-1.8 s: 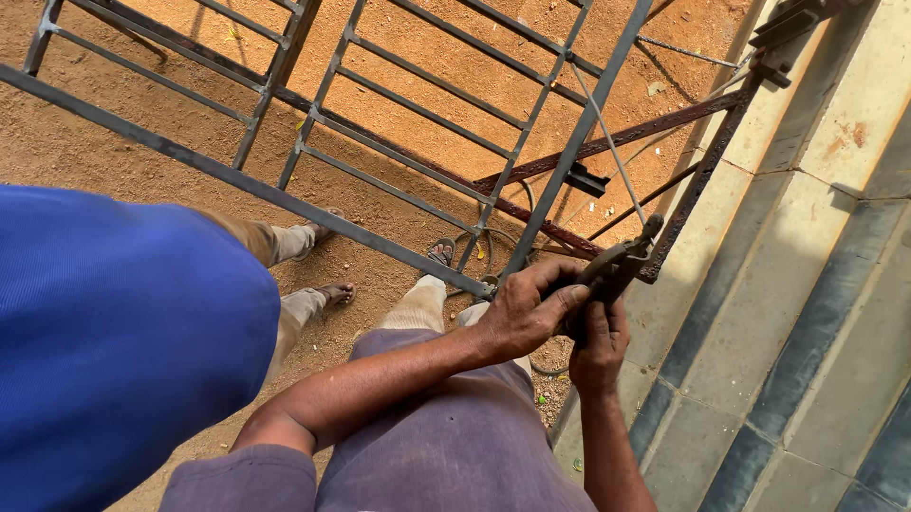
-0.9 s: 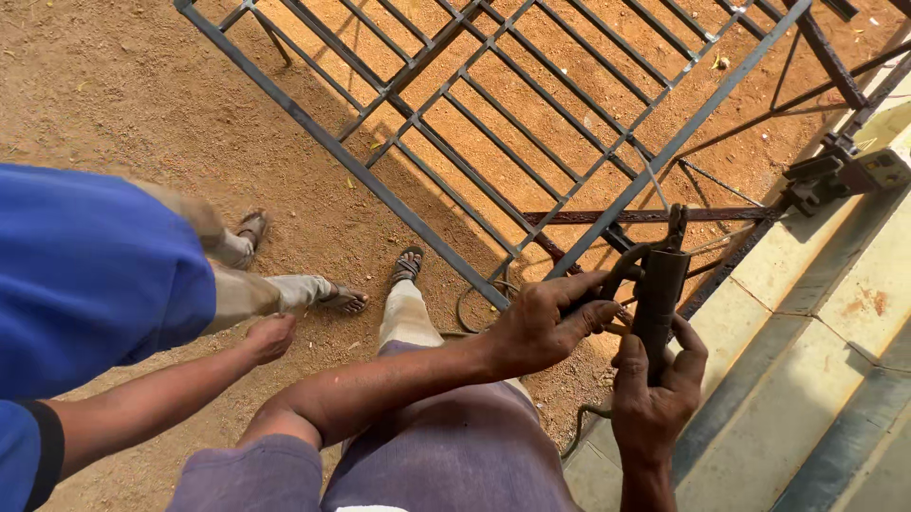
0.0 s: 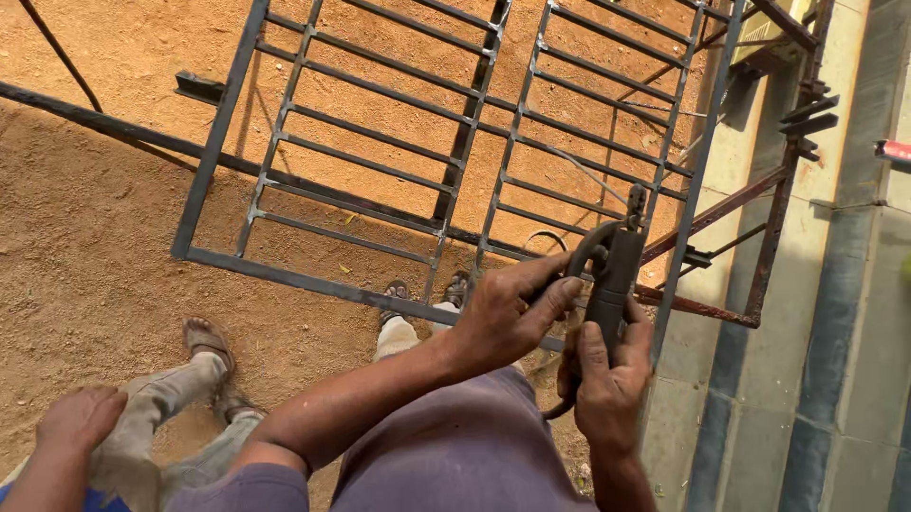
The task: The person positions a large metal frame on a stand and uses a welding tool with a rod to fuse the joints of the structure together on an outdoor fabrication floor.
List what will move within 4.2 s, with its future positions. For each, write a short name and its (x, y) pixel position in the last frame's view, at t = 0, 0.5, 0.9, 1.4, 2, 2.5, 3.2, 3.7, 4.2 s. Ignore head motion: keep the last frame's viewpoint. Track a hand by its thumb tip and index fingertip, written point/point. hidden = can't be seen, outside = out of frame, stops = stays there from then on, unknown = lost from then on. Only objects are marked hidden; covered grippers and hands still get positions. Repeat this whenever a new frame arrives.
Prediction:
black welding electrode holder with rod: (615, 277) (586, 242) (571, 237) stops
left hand: (574, 288)/(582, 259) (552, 258)/(553, 223) (541, 256)/(542, 223) stops
right hand: (590, 327)/(611, 296) (564, 270)/(599, 239) (552, 265)/(588, 229) (555, 265)/(587, 232) (556, 265)/(587, 230) (556, 264)/(588, 229) (557, 265)/(587, 230) (551, 265)/(582, 228) (552, 266)/(590, 232)

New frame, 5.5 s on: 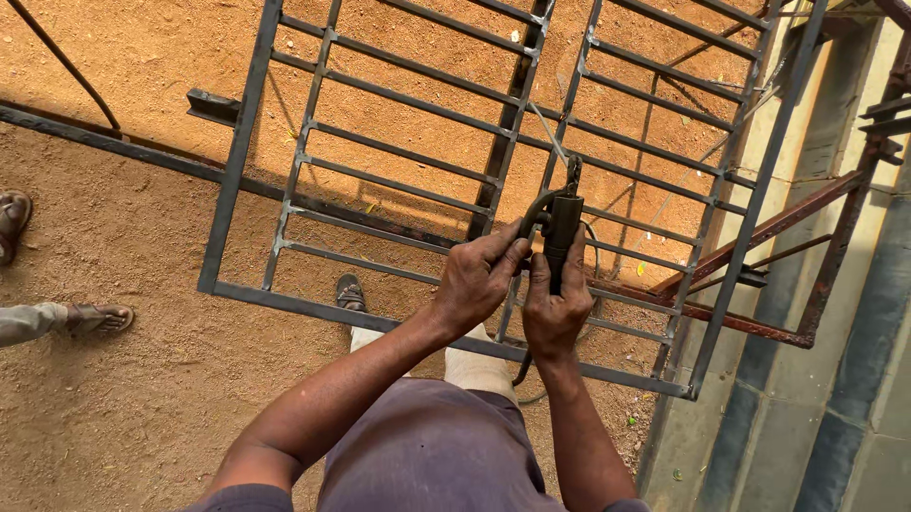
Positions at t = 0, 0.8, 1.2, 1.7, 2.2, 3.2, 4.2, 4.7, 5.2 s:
black welding electrode holder with rod: (562, 232) (559, 233) (559, 233) (557, 232) (561, 240) (554, 248) (554, 247) (575, 254) (577, 254)
left hand: (525, 243)/(529, 217) (521, 245)/(527, 216) (521, 246)/(528, 219) (520, 248)/(527, 220) (523, 258)/(530, 226) (517, 267)/(523, 235) (517, 266)/(523, 236) (537, 267)/(545, 237) (539, 268)/(547, 239)
right hand: (538, 256)/(580, 225) (535, 257)/(578, 226) (534, 259)/(577, 226) (534, 259)/(575, 226) (538, 267)/(579, 234) (531, 278)/(570, 245) (532, 278)/(570, 246) (550, 279)/(591, 251) (552, 280)/(595, 252)

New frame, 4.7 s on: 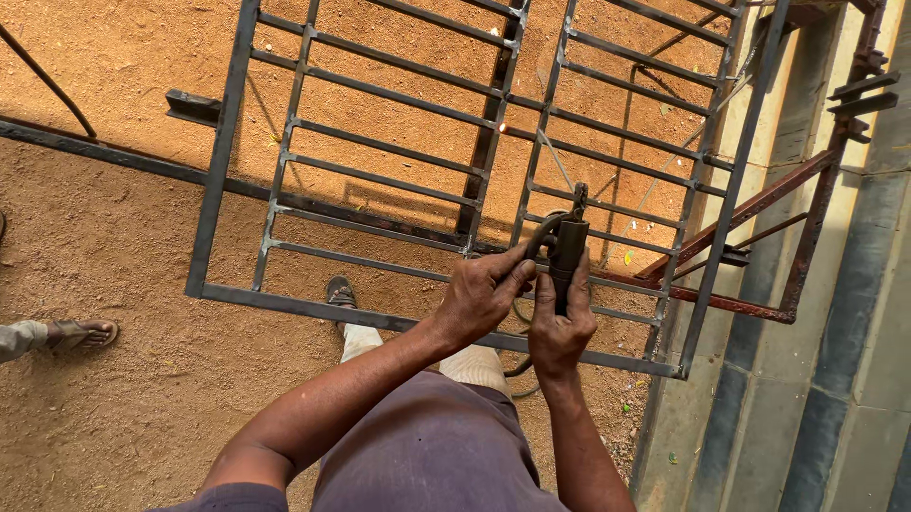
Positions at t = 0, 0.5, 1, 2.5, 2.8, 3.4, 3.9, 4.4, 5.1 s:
black welding electrode holder with rod: (568, 252) (570, 252) (570, 253) (572, 250) (572, 249) (549, 204) outside outside outside
left hand: (531, 266)/(538, 236) (533, 267)/(539, 238) (534, 267)/(541, 238) (536, 265)/(541, 236) (539, 263)/(543, 234) (512, 227)/(519, 201) (463, 20)/outside (445, 16)/outside (443, 20)/(442, 13)
right hand: (544, 277)/(583, 248) (546, 278)/(587, 248) (546, 278)/(586, 248) (548, 277)/(587, 246) (551, 274)/(589, 245) (530, 238)/(562, 193) (501, 36)/outside (471, 21)/outside (468, 25)/outside

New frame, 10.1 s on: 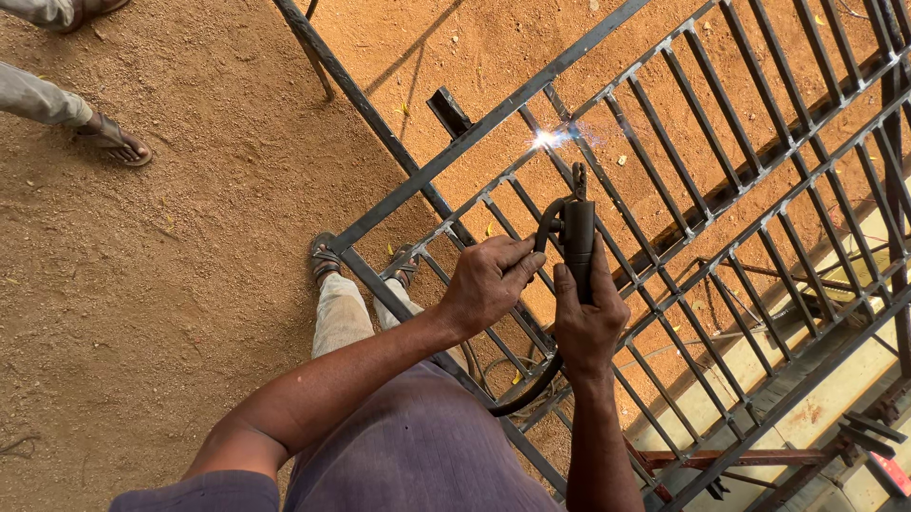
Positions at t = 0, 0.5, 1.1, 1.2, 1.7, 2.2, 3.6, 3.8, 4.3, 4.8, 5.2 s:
black welding electrode holder with rod: (578, 236) (619, 231) (518, 280) (495, 282) (450, 253) (444, 249) stops
left hand: (541, 259)/(540, 250) (576, 258)/(575, 232) (483, 282)/(497, 261) (455, 277)/(470, 256) (402, 248)/(420, 241) (400, 244)/(413, 237) stops
right hand: (561, 269)/(596, 235) (591, 262)/(625, 230) (492, 308)/(527, 286) (464, 306)/(506, 291) (418, 282)/(464, 270) (415, 275)/(461, 263) stops

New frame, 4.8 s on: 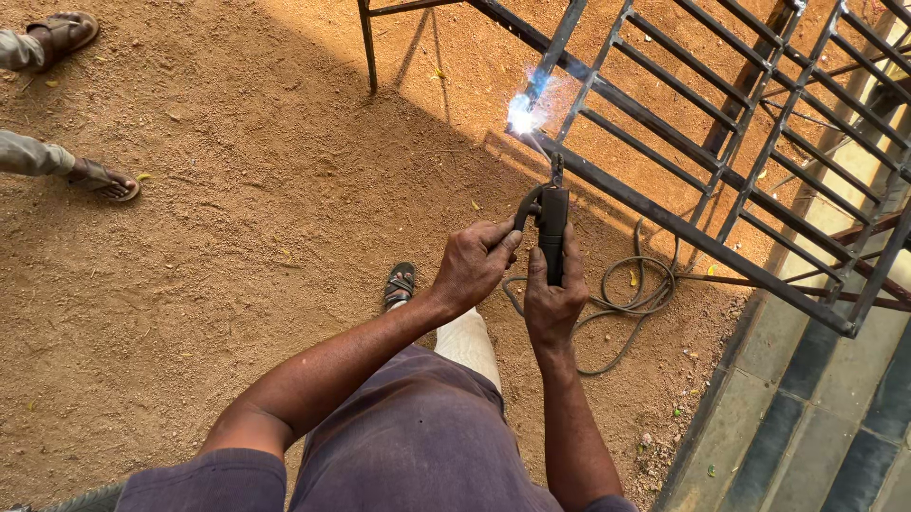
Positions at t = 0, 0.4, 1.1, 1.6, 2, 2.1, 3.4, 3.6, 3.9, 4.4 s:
black welding electrode holder with rod: (552, 222) (552, 224) (552, 222) (554, 220) (556, 224) (566, 227) (507, 268) stops
left hand: (517, 236)/(521, 223) (518, 238)/(520, 227) (518, 235)/(521, 225) (519, 234)/(523, 224) (521, 235)/(526, 222) (523, 236)/(528, 219) (500, 283)/(503, 275) stops
right hand: (534, 252)/(567, 225) (534, 255)/(567, 226) (535, 253)/(567, 226) (537, 251)/(568, 224) (541, 253)/(576, 226) (546, 254)/(581, 224) (524, 286)/(519, 257) (528, 285)/(521, 255) stops

